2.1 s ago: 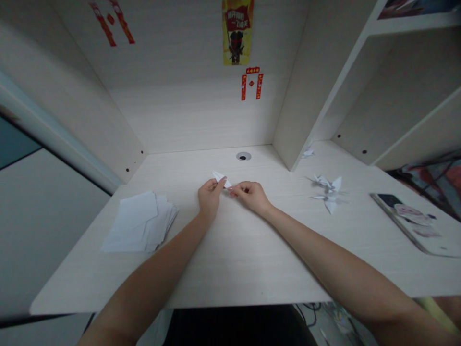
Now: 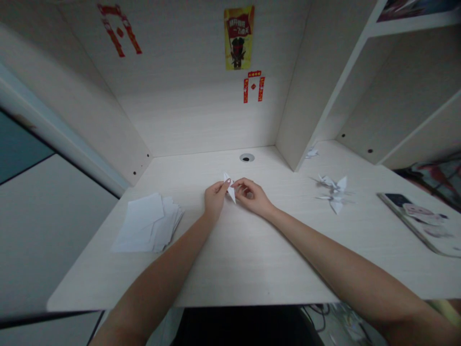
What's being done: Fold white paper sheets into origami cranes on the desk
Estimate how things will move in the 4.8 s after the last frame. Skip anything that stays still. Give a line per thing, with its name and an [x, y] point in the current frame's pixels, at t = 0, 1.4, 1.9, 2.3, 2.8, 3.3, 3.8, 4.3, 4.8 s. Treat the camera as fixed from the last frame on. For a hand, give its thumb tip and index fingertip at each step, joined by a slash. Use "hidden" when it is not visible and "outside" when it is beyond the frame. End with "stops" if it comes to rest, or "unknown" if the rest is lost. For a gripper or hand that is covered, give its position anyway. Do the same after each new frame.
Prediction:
right hand: [238, 195]/[234, 188] [235, 187]/[239, 185] [235, 189]/[238, 186] [235, 187]/[236, 182] [235, 186]/[236, 182] [235, 188]/[236, 191] [235, 188]/[234, 192] [234, 190]/[235, 193] [237, 185]/[234, 189]

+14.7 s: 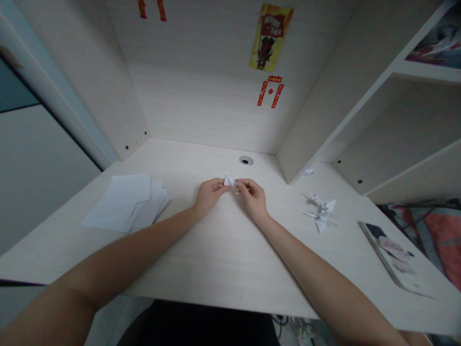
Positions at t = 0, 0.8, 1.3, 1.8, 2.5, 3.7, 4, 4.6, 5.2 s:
white folded paper crane: [228, 181] [234, 188] [236, 191] [234, 187] stops
left hand: [232, 187]/[232, 186] [237, 194]/[235, 195] [238, 198]/[237, 196] [237, 194]/[235, 192] [236, 193]/[235, 194] [235, 190]/[233, 193] [236, 190]/[233, 194] stops

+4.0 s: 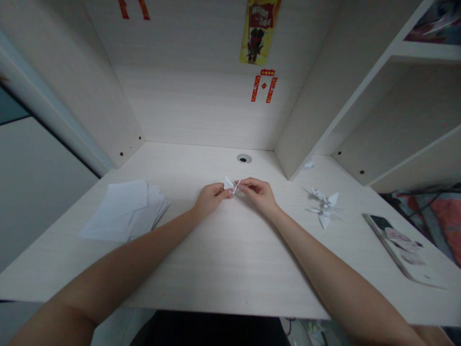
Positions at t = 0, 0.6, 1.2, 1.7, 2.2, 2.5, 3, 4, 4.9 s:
right hand: [239, 187]/[236, 185] [240, 189]/[238, 188] [241, 186]/[237, 184] [240, 186]/[239, 186] [240, 185]/[238, 187] [240, 186]/[238, 187] [241, 184]/[239, 186] [249, 177]/[245, 179] [239, 185]/[236, 187]

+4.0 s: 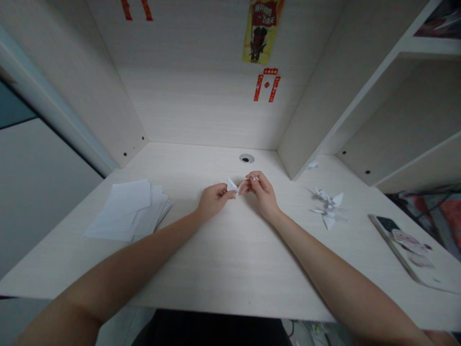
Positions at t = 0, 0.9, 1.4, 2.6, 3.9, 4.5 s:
right hand: [252, 177]/[247, 179] [241, 185]/[239, 187] [246, 185]/[241, 179] [245, 186]/[242, 185] stops

